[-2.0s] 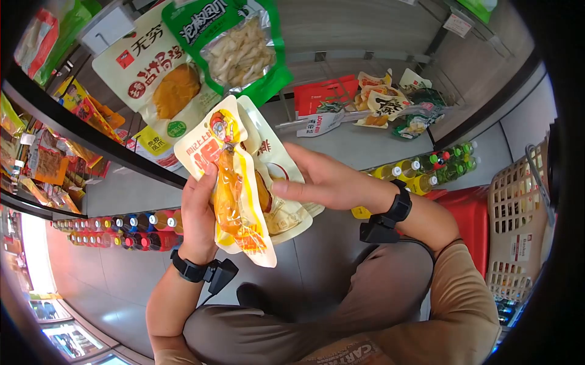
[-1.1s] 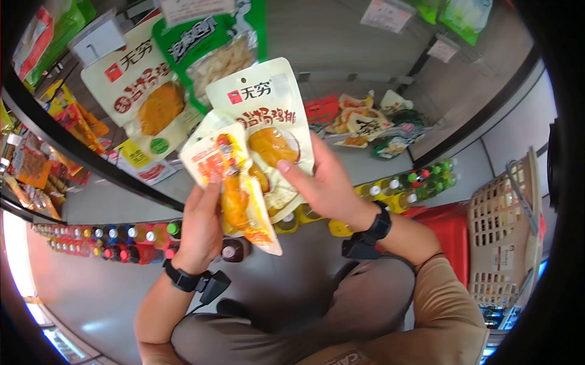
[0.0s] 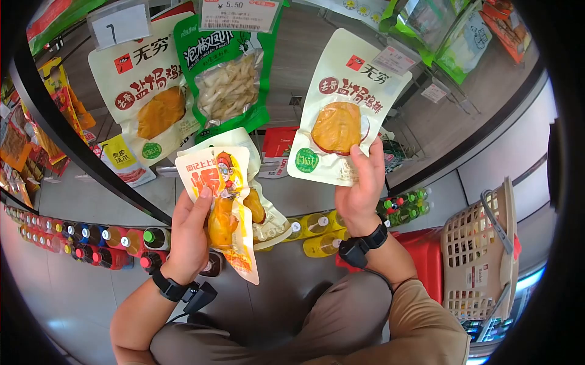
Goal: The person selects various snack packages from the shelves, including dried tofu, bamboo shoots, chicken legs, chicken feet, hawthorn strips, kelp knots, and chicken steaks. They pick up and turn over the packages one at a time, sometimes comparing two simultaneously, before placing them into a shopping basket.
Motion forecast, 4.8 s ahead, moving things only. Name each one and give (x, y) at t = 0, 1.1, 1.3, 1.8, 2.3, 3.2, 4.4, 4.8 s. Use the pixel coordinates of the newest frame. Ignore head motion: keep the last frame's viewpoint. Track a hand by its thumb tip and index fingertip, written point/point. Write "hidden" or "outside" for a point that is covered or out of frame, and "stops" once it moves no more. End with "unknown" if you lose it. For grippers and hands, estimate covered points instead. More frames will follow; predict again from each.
cream chicken steak packet: (346, 109) (336, 71) stops
cream chicken wing packet: (250, 192) (247, 183) (246, 185) (261, 159) (325, 118) (353, 108) (332, 77) (332, 77)
yellow and white chicken leg packet: (222, 208) (215, 202) (213, 202) (228, 197) (228, 197) (235, 199) (233, 197) (235, 175)
right hand: (358, 147)/(357, 121) (277, 195)/(264, 188) (278, 203)/(256, 195) (273, 211)/(264, 185) (328, 159)/(322, 142) (357, 147)/(347, 135) (313, 163)/(296, 156) (266, 219)/(256, 206)

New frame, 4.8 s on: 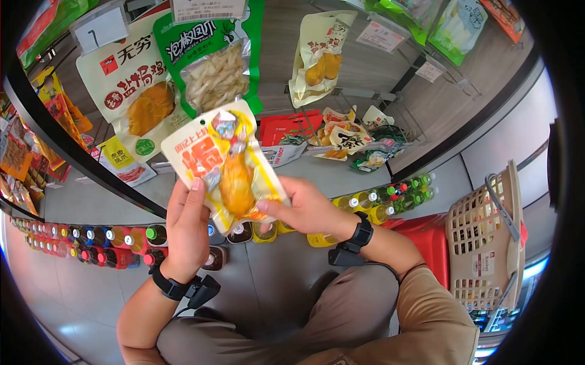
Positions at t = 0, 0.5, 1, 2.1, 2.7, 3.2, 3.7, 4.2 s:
yellow and white chicken leg packet: (229, 166) (323, 99) (334, 94) (316, 67) (317, 60) stops
red and white kelp knot pouch: (287, 136) (287, 136) (287, 136) (287, 136) (287, 136) (287, 136) (359, 135) (377, 157)
left hand: (193, 180)/(209, 164) (213, 185)/(227, 186) (216, 186)/(229, 188) unknown
right hand: (260, 209)/(251, 196) (324, 146)/(318, 132) (333, 144)/(329, 131) (337, 128)/(321, 119) (274, 260)/(268, 255) (280, 265)/(272, 259) (291, 261)/(284, 256) (285, 277)/(275, 271)

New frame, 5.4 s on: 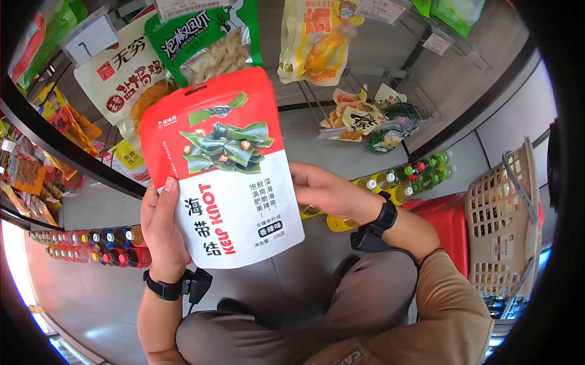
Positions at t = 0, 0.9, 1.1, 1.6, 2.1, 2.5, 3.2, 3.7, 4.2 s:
red and white kelp knot pouch: hidden (328, 73) (340, 66) (325, 66) (329, 57) (329, 57) hidden hidden hidden
red and white kelp knot pouch: (224, 169) (215, 146) (219, 145) (233, 148) (223, 142) (276, 110) (321, 76) (313, 45) (313, 45)
left hand: (167, 180)/(181, 167) (168, 187)/(177, 163) (174, 187)/(184, 165) (186, 186)/(195, 165) (178, 177)/(188, 159) (203, 186)/(196, 154) (213, 181)/(216, 171) (219, 181)/(221, 171) (221, 196)/(220, 179)
right hand: (279, 198)/(260, 175) (321, 133)/(312, 134) (333, 124)/(325, 123) (328, 125)/(317, 120) (301, 180)/(275, 183) (300, 172)/(291, 169) (331, 136)/(321, 136) (289, 184)/(277, 198) (323, 78)/(310, 70)

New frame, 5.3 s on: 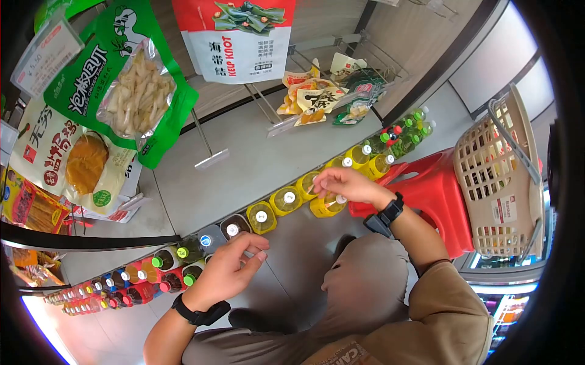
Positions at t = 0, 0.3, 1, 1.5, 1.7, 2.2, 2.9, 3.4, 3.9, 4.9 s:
cream snack packets with black calligraphy: (313, 100) (313, 100) (313, 100) (314, 102) (317, 109) (340, 134) (318, 161) (248, 186) (245, 197) (262, 192)
yellow and white chicken leg packet: (303, 78) (303, 78) (303, 78) (302, 77) (326, 99) (363, 134) (342, 124) (250, 120) (255, 137) (364, 71)
left hand: (262, 254)/(265, 246) (281, 244)/(280, 237) (312, 131)/(285, 109) (323, 105)/(300, 95) (324, 110)/(311, 100) (346, 130)/(337, 123) (332, 162)/(314, 137) (254, 184)/(237, 157) (251, 197)/(238, 167) (269, 194)/(254, 177)
right hand: (323, 184)/(316, 184) (354, 175)/(344, 172) (393, 150)/(387, 143) (354, 155)/(348, 155) (354, 155)/(348, 154) (390, 149)/(389, 137) (385, 157)/(344, 143) (297, 176)/(295, 164) (303, 190)/(267, 156) (374, 93)/(366, 75)

